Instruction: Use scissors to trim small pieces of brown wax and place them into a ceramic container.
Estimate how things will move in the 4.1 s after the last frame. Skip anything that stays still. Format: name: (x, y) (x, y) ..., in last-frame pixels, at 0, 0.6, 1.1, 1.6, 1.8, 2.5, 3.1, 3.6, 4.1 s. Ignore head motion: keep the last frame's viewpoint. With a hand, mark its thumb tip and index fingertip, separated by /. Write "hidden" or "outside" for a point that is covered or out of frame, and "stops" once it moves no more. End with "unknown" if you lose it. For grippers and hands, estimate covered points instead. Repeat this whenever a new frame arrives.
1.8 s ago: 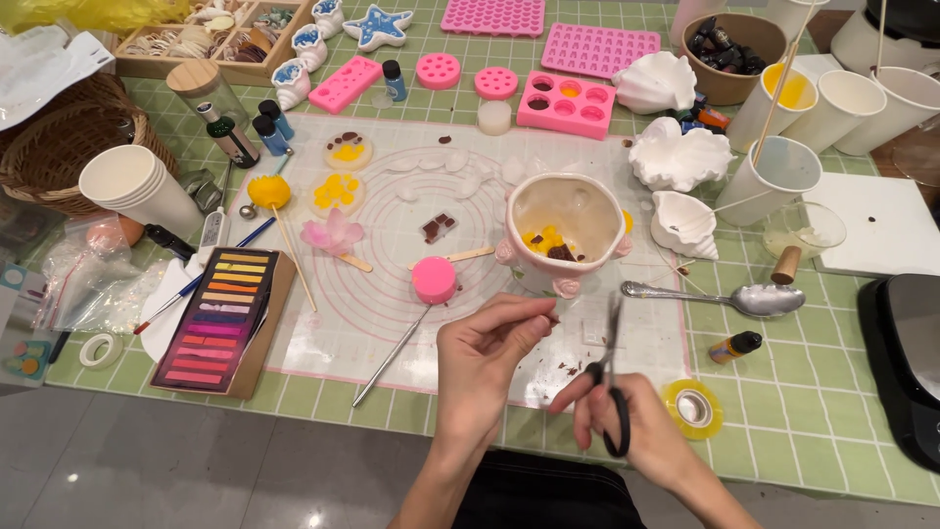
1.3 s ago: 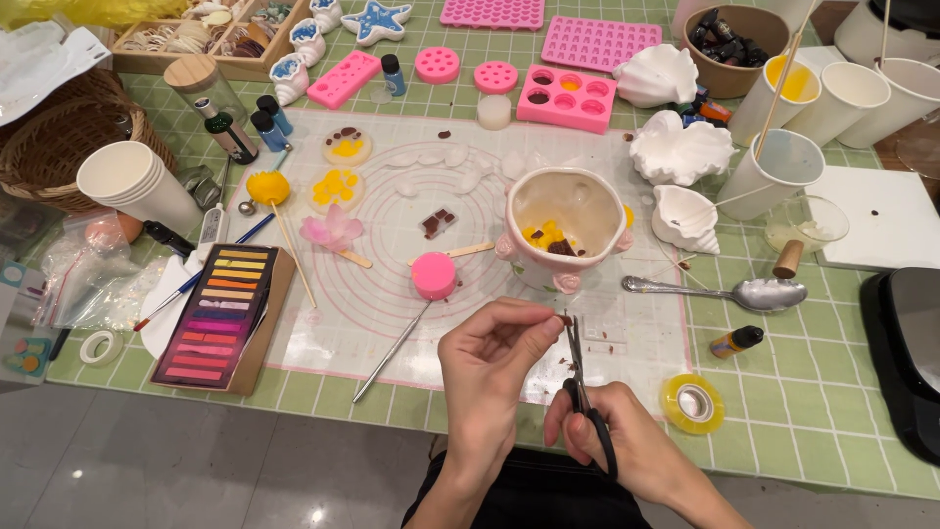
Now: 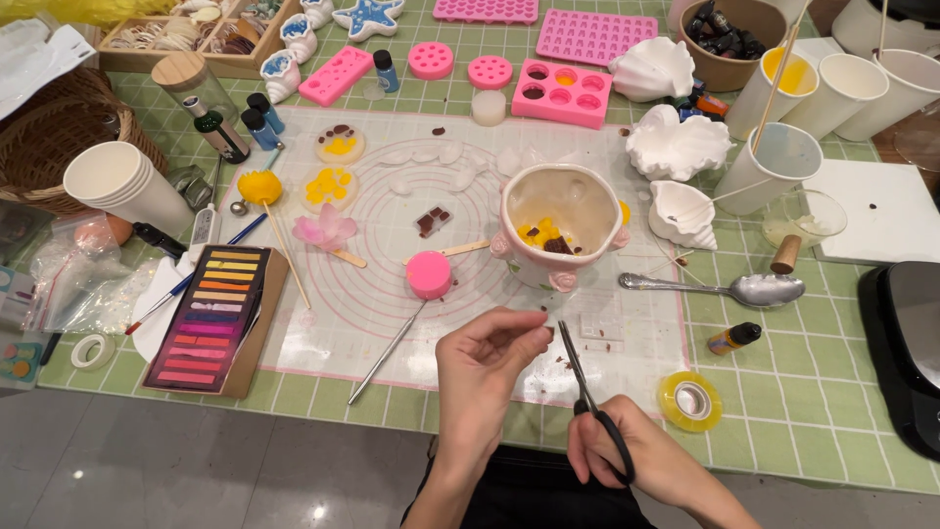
black-handled scissors: (589, 401) (599, 414) (613, 415) (613, 402) (612, 395) (610, 409) (620, 401) (669, 350) (655, 350)
tiny brown wax piece: (549, 332) (562, 348) (561, 351) (566, 329) (574, 324) (570, 342) (571, 348) (588, 366) (612, 352)
left hand: (545, 334)/(542, 320) (555, 348)/(528, 313) (553, 346)/(521, 300) (555, 331)/(530, 300) (565, 335)/(564, 319) (563, 345)/(564, 344) (564, 352)/(567, 347) (582, 374)/(579, 365) (595, 377)/(602, 354)
right hand: (582, 417)/(592, 474) (596, 444)/(611, 479) (605, 444)/(639, 485) (600, 429)/(632, 472) (592, 421)/(624, 460) (593, 445)/(624, 462) (606, 429)/(626, 468) (610, 369)/(595, 380) (622, 359)/(647, 408)

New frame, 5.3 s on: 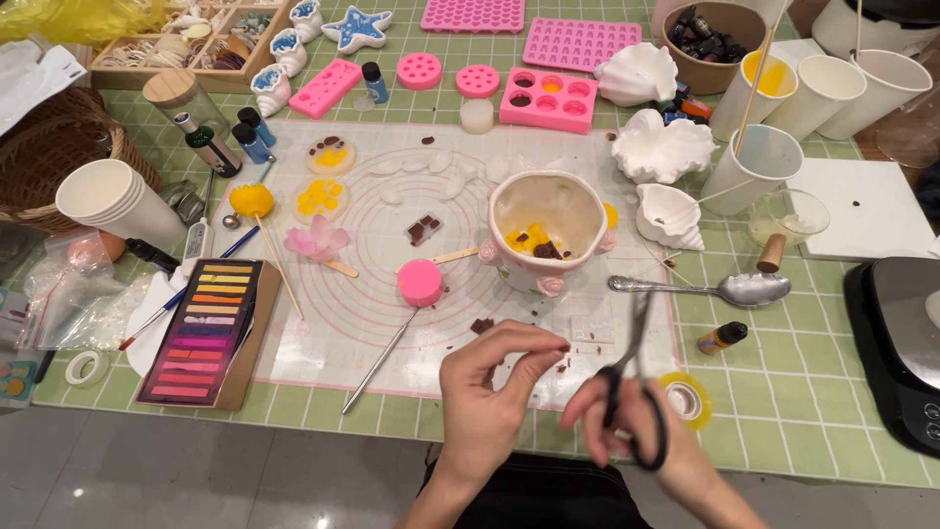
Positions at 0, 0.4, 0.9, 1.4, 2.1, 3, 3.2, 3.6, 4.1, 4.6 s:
black-handled scissors: (629, 379) (585, 407) (583, 406) (585, 404) (612, 392) (620, 350) (636, 344) (646, 339) (650, 333) (660, 337)
larger brown wax piece: (482, 325) (482, 325) (482, 325) (482, 325) hidden (556, 346) (570, 357) (578, 368) (579, 369) (587, 369)
left hand: (555, 354)/(560, 345) (551, 345)/(556, 332) (554, 343)/(557, 330) (551, 342)/(556, 328) (513, 235)/(516, 221) (546, 357)/(552, 339) (559, 368)/(564, 353) (574, 382)/(580, 351) (568, 380)/(576, 357) (513, 312)/(507, 298)
right hand: (619, 381)/(574, 424) (591, 434)/(571, 475) (585, 433)/(573, 475) (577, 427)/(585, 482) (579, 416)/(615, 416) (588, 378)/(577, 369) (599, 379)/(585, 365) (602, 370)/(592, 375) (601, 363)/(599, 385) (602, 362)/(599, 371)

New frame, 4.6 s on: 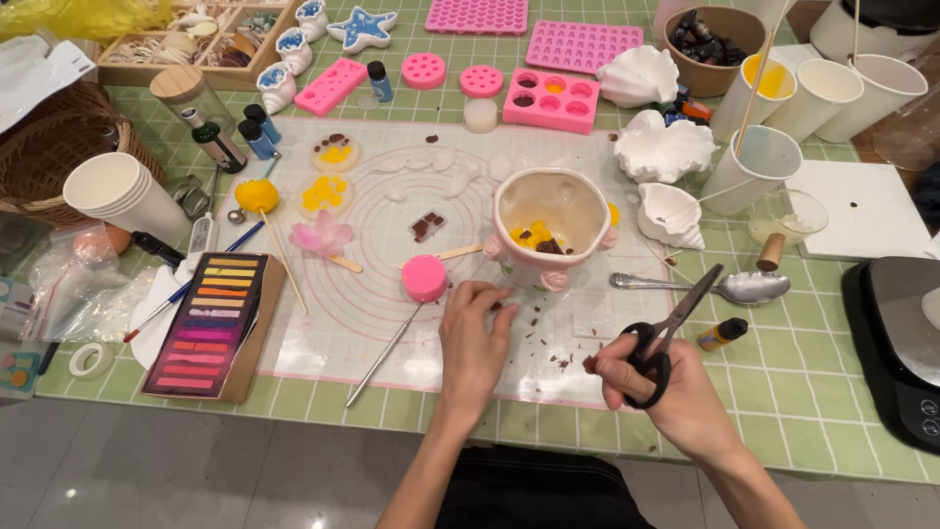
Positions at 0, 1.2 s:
black-handled scissors: (662, 334) (681, 333)
left hand: (515, 308)/(510, 294) (577, 370)/(581, 360)

